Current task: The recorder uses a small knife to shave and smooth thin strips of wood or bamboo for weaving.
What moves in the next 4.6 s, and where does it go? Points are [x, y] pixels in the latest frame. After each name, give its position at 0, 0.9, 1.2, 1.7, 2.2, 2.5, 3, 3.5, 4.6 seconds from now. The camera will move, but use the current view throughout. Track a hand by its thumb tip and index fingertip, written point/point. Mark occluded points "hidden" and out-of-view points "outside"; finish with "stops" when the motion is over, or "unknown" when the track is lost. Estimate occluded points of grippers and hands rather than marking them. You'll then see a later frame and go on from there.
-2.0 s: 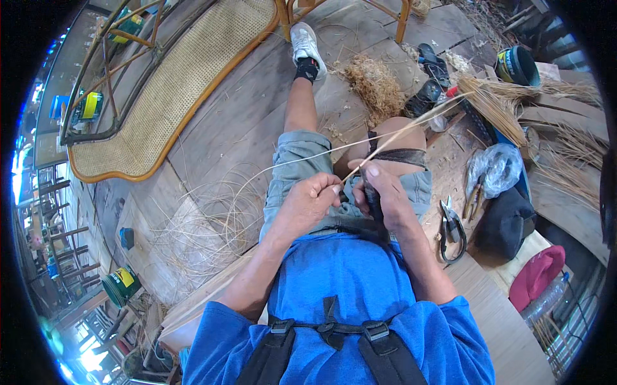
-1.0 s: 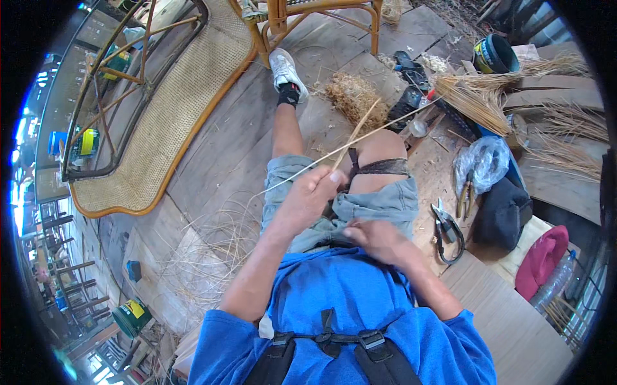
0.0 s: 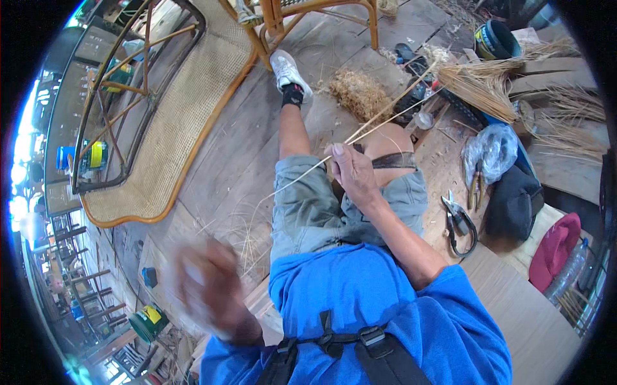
small dark-handled knife: [337, 166] [368, 164] [408, 136] [391, 226] [407, 167] [404, 166] [393, 170] [389, 170] [395, 174]
shorter thin rattan strip: [371, 122] [344, 145] [322, 133] [386, 156] [394, 158] [386, 160] [358, 193] [345, 202] [374, 178]
left hand: [209, 249]/[207, 240] [329, 152]/[331, 156] [294, 131]/[304, 135] [360, 172]/[364, 181] [377, 179]/[369, 186] [371, 188]/[365, 196] [317, 246]/[307, 256] [318, 205]/[313, 210] [369, 184]/[360, 196]
right hand: [338, 145]/[327, 155] [361, 123]/[363, 126] [393, 119]/[395, 118] [384, 226]/[379, 214] [407, 170]/[415, 170] [402, 172]/[411, 172] [393, 174]/[402, 172] [389, 174]/[398, 171] [393, 177]/[405, 175]

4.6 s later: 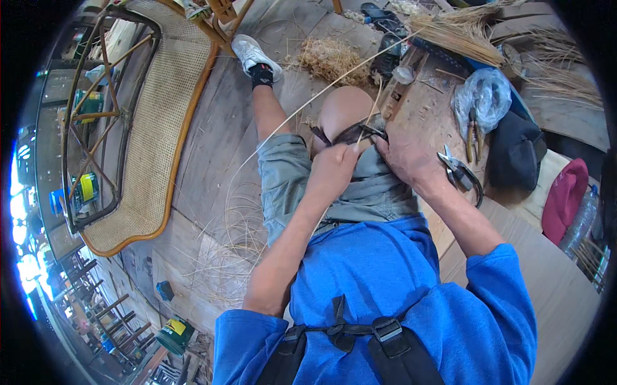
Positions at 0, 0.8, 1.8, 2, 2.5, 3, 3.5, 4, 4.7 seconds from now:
small dark-handled knife: [380, 136] [407, 175] outside outside outside [330, 178] [347, 175] [344, 209] [354, 192]
shorter thin rattan strip: [358, 144] [355, 176] outside outside [273, 43] [273, 144] [323, 143] [322, 178] [323, 186]
left hand: [353, 152]/[346, 166] [336, 208]/[341, 204] [234, 5]/[238, 12] [233, 0]/[236, 6] [219, 80]/[221, 93] [259, 160]/[266, 163] [294, 216]/[299, 218] [296, 242]/[299, 243] [295, 248]/[295, 246]
right hand: [378, 139]/[391, 135] [396, 167]/[391, 162] outside outside outside [311, 174]/[308, 163] [318, 156]/[313, 157] [317, 188]/[314, 185] [327, 180]/[326, 178]

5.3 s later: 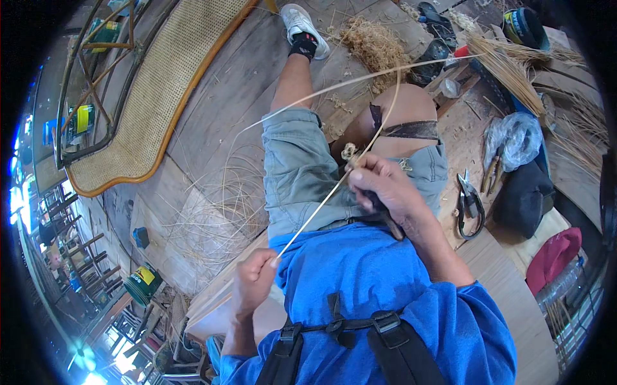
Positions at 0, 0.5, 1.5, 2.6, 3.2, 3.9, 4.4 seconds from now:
small dark-handled knife: [374, 199] [368, 204] [358, 231] [379, 215] [466, 161] [348, 213] [412, 209]
shorter thin rattan strip: [339, 184] [355, 157] [358, 166] [375, 155] [318, 191] [349, 163] [325, 184]
left hand: [275, 258]/[277, 257] [329, 205]/[329, 204] [320, 220]/[321, 219] [315, 221]/[311, 208] [291, 246]/[295, 248] [328, 209]/[331, 209] [301, 231]/[307, 234]
right hand: [353, 174]/[356, 177] [343, 185]/[346, 174] [327, 216]/[329, 207] [358, 189]/[361, 187] [448, 127]/[443, 131] [333, 207]/[332, 201] [382, 177]/[377, 167]

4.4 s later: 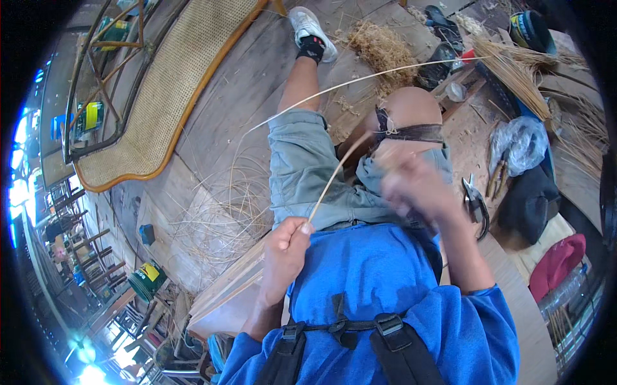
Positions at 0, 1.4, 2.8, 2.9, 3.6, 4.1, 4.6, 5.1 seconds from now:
small dark-handled knife: [413, 210] [422, 135] [396, 165] [396, 163] [427, 148] [568, 140] [459, 144] [425, 130]
shorter thin rattan strip: [328, 185] [402, 132] [348, 185] [348, 183] [369, 207] [405, 154] [409, 142] [405, 128]
left hand: [304, 231]/[310, 234] [393, 143]/[389, 159] [400, 237]/[409, 232] [396, 242]/[404, 237] [371, 176]/[385, 174] [285, 182]/[298, 182] [388, 166]/[382, 170] [397, 140]/[388, 150]
right hand: [383, 178]/[379, 168] [431, 138]/[435, 140] [378, 193]/[370, 185] [378, 184]/[369, 180] [405, 129]/[416, 107] [586, 128]/[586, 124] [451, 131]/[450, 136] [428, 132]/[437, 140]

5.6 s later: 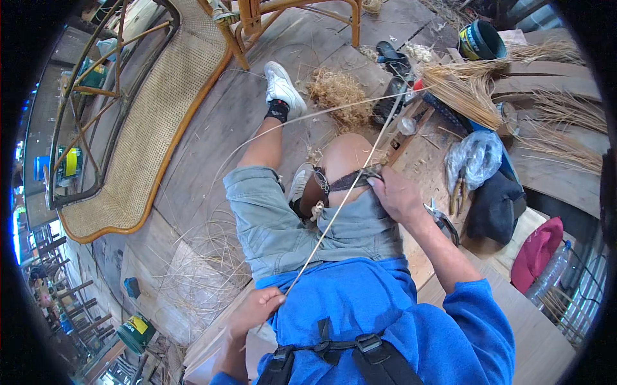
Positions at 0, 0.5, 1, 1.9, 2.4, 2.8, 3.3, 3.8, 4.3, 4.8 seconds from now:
small dark-handled knife: [376, 175] [369, 183] [374, 178] [398, 183] [374, 228] [343, 264] [429, 178] [431, 170] [392, 191] [389, 191]
shorter thin rattan strip: [339, 210] [359, 182] [335, 211] [279, 228] [341, 218] [335, 208] [301, 248] [159, 285] hidden hidden
left hand: [286, 296]/[278, 306] [352, 192]/[341, 204] [261, 282]/[252, 271] [265, 300]/[272, 303] [310, 263]/[314, 267] [313, 256]/[317, 261] [233, 305]/[238, 309] [160, 327]/[161, 326] [249, 199]/[254, 197] [338, 104]/[331, 85]
right hand: [374, 180]/[384, 178] [370, 185]/[381, 184] [374, 181]/[383, 180] [393, 188]/[395, 178] [361, 199]/[354, 195] [321, 251]/[318, 245] [420, 147]/[414, 146] [420, 136]/[415, 142] [378, 158]/[377, 170] [377, 166]/[369, 179]

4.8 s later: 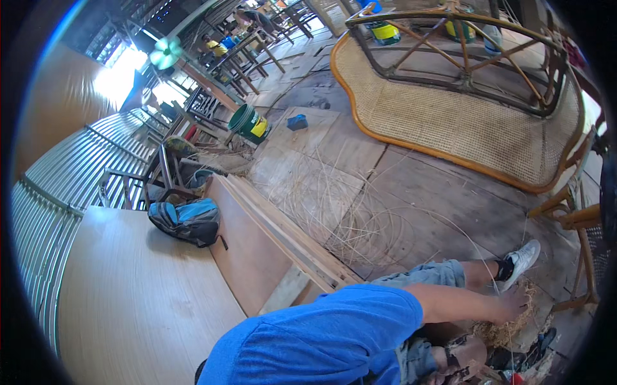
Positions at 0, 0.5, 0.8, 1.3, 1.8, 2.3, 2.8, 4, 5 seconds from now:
small dark-handled knife: outside outside [462, 363] outside hidden outside hidden outside [453, 368]
long thin rattan strip: [472, 243] [484, 304] [456, 338] [458, 321] [517, 294] [436, 343] [435, 351] [431, 357] [460, 349]
left hand: [506, 318]/[522, 307] [492, 340]/[492, 335] [454, 339]/[450, 333] [347, 209]/[343, 206] [377, 232]/[372, 238] [462, 373]/[457, 376] [402, 315]/[397, 314] [407, 348]/[402, 343] [450, 355]/[436, 353]
right hand: [461, 374]/[451, 370] [468, 378]/[460, 374] [481, 357]/[476, 359] unknown

